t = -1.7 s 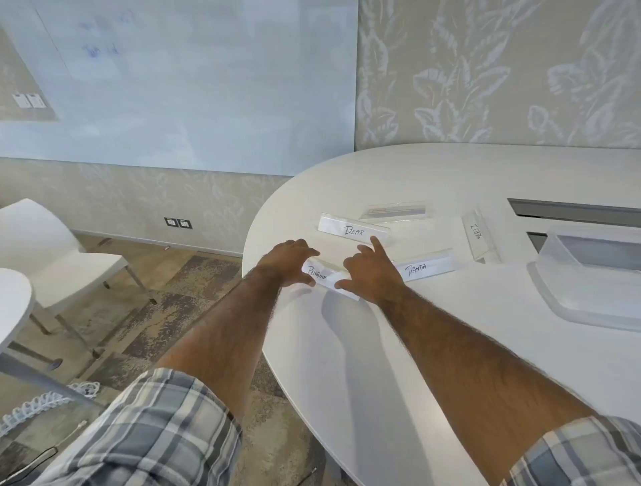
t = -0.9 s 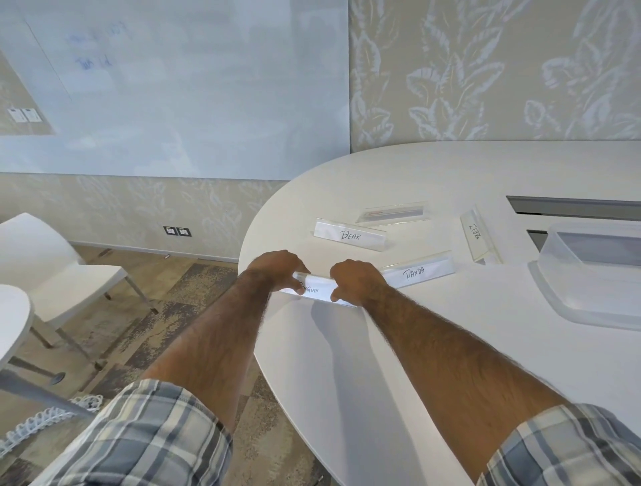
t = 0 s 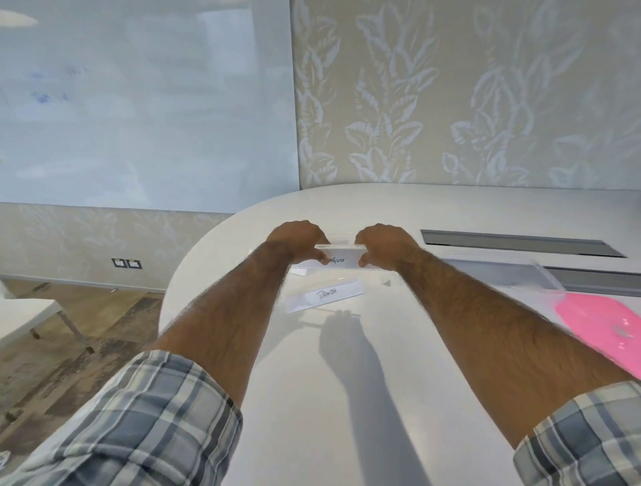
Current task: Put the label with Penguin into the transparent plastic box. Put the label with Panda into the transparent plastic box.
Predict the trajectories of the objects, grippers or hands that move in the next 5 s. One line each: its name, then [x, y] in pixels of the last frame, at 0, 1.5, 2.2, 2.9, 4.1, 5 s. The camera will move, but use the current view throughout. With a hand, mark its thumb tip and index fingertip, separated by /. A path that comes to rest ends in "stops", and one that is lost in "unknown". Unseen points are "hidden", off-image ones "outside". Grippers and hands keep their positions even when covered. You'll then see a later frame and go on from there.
Penguin name label: [340, 258] [492, 285] [487, 292] stops
left hand: [331, 261]/[333, 247] [472, 284]/[466, 275] [470, 288]/[463, 278] [466, 283]/[461, 271] [308, 296]/[298, 280] [307, 301]/[302, 289]
right hand: [366, 263]/[363, 243] [516, 288]/[508, 274] [513, 295]/[503, 281] [511, 279]/[500, 275] [352, 280]/[345, 261] [348, 293]/[340, 280]

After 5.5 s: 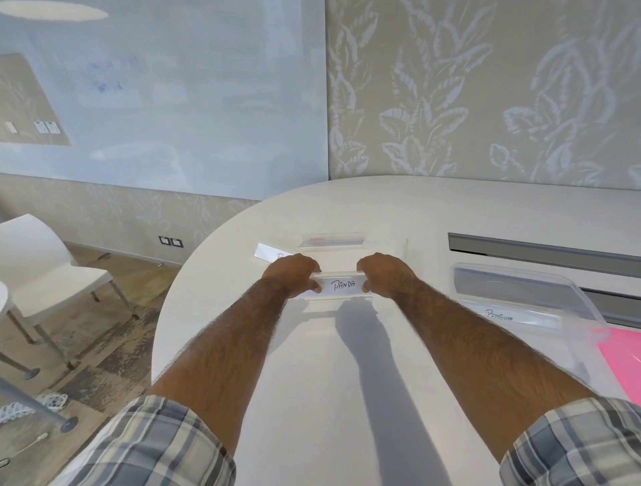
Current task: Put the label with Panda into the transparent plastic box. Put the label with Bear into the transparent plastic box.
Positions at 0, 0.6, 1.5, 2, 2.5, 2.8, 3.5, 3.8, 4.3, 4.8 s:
Panda name label: [340, 285] [451, 267] [531, 306] [522, 320] [520, 334] [519, 339] [516, 345] stops
left hand: [318, 288]/[317, 271] [423, 270]/[421, 250] [497, 304]/[492, 283] [488, 313]/[481, 302] [487, 328]/[478, 317] [484, 332]/[478, 321] [520, 292]/[505, 290] [469, 261]/[452, 261] [291, 244]/[287, 234] [257, 245]/[260, 232]
right hand: [369, 287]/[364, 271] [488, 275]/[484, 255] [574, 315]/[566, 294] [560, 325]/[557, 311] [561, 326]/[564, 329] [556, 340]/[555, 331] [550, 310]/[560, 305] [498, 286]/[511, 266] [368, 258]/[385, 240] [311, 249]/[324, 241]

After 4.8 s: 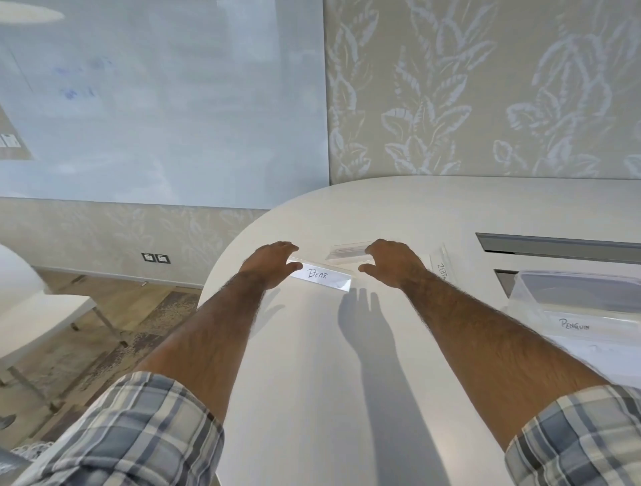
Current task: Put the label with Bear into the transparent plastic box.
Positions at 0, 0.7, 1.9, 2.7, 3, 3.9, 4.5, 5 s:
Bear name label: [319, 275] [320, 275] [351, 283] [555, 274] [631, 284] [613, 305] [593, 320] [592, 322]
left hand: [298, 264]/[295, 248] [297, 273]/[303, 255] [325, 285]/[329, 273] [518, 281]/[510, 260] [584, 287]/[571, 263] [572, 305]/[563, 284] [554, 318]/[547, 300] [554, 318]/[547, 301]
right hand: [362, 264]/[371, 253] [341, 275]/[345, 265] [380, 281]/[377, 267] [604, 279]/[591, 255] outside outside [640, 320]/[623, 304] [635, 322]/[619, 309]

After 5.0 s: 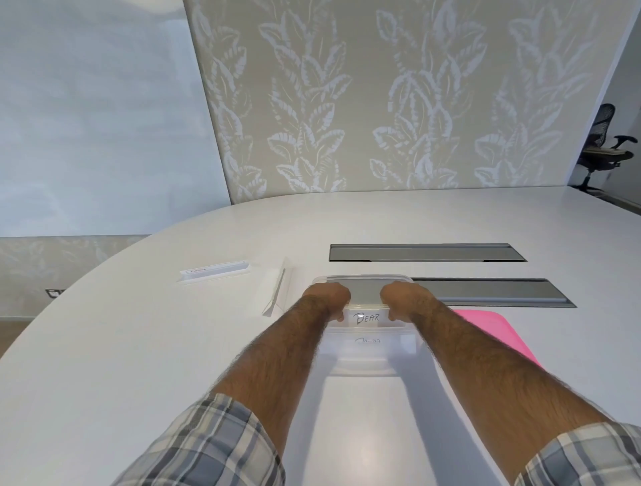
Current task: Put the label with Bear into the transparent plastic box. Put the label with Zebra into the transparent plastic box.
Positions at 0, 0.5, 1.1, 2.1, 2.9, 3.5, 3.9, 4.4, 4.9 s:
blank clear label holder: [214, 271] [214, 271] [214, 271] [214, 271] [217, 275] [216, 279] [245, 259] [335, 266] [362, 295]
left hand: [337, 316]/[340, 302] [314, 278]/[320, 281] [200, 286]/[196, 259] [172, 274]/[175, 255] [194, 282]/[195, 271] [189, 285]/[193, 273] [219, 270]/[221, 255] [308, 280]/[306, 263] [332, 303]/[333, 292]
right hand: [397, 312]/[391, 303] [364, 288]/[370, 284] [260, 283]/[271, 268] [222, 262]/[229, 244] [234, 278]/[236, 265] [239, 278]/[238, 267] [274, 260]/[272, 247] [372, 271]/[366, 256] [398, 306]/[392, 288]

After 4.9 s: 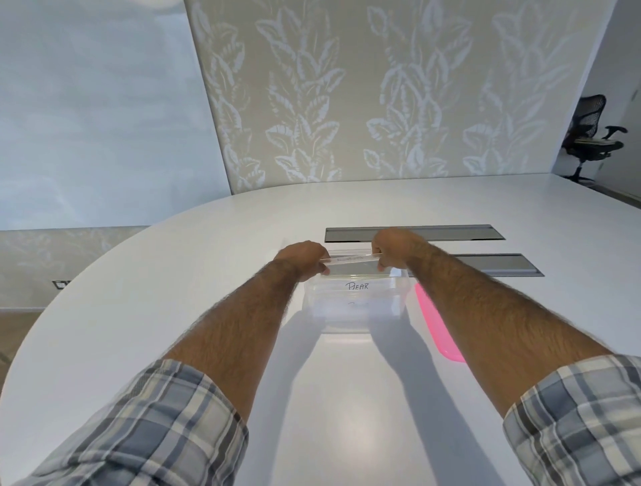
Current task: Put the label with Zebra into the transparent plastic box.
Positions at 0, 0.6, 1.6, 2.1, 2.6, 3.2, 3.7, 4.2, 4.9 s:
blank clear label holder: [353, 265] [356, 284] [355, 294] [355, 291] hidden hidden hidden hidden hidden
Zebra name label: [275, 266] [275, 266] [275, 266] [275, 266] [275, 266] [275, 266] [273, 261] [268, 264] [259, 277]
left hand: [326, 270]/[327, 262] [328, 286]/[328, 277] [323, 282]/[323, 290] [327, 285]/[329, 286] [280, 246]/[281, 238] [222, 249]/[224, 232] [215, 256]/[220, 241] [236, 260]/[244, 238] [227, 278]/[240, 264]
right hand: [383, 271]/[378, 257] [385, 288]/[382, 276] [386, 287]/[388, 281] [384, 283]/[387, 283] [330, 257]/[340, 252] [254, 263]/[268, 258] [267, 269]/[269, 268] [272, 267]/[270, 257] [264, 276]/[269, 263]

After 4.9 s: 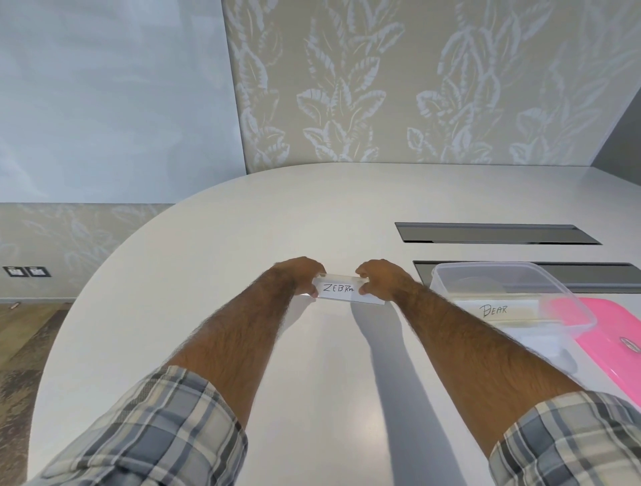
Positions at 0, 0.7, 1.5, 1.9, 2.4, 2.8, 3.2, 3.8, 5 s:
Zebra name label: [342, 289] [347, 294] [499, 262] [522, 275] [507, 290] [509, 296] [505, 302] [501, 305] [526, 317]
left hand: [313, 294]/[321, 274] [317, 298]/[327, 281] [474, 270]/[473, 247] [493, 280]/[491, 260] [476, 294]/[476, 274] [478, 299]/[477, 279] [474, 302]/[472, 281] [467, 307]/[464, 290] [510, 274]/[488, 244]
right hand: [362, 292]/[360, 272] [377, 299]/[371, 276] [546, 270]/[531, 244] [563, 285]/[548, 260] [545, 295]/[529, 273] [544, 299]/[529, 278] [538, 302]/[523, 284] [530, 305]/[516, 287] [537, 292]/[533, 249]

